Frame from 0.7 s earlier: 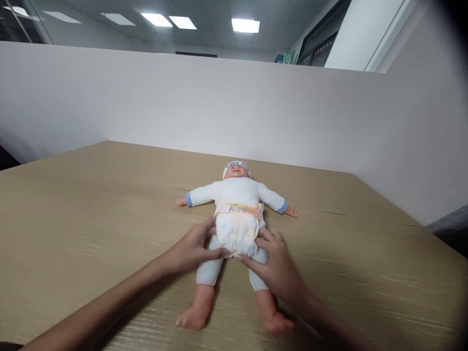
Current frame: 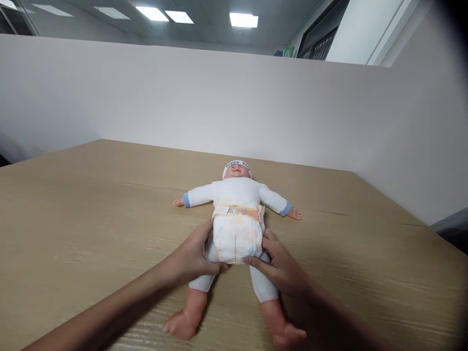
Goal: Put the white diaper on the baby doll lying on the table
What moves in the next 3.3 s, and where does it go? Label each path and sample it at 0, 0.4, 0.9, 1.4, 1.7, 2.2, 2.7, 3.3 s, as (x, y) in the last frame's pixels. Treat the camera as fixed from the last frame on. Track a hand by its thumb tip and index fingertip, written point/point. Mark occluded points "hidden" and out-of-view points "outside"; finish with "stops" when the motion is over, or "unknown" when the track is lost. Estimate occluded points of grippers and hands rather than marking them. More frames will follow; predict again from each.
left hand: (229, 268)/(230, 223) (229, 262)/(231, 221) (225, 264)/(232, 219) (219, 256)/(228, 226) (216, 239)/(223, 228) (200, 220)/(201, 223) (234, 205)/(230, 203) (203, 201)/(197, 190)
right hand: (244, 258)/(239, 242) (243, 259)/(240, 243) (240, 267)/(239, 252) (247, 269)/(248, 256) (248, 264)/(243, 243) (275, 235)/(267, 239) (249, 212)/(255, 214) (275, 215)/(281, 199)

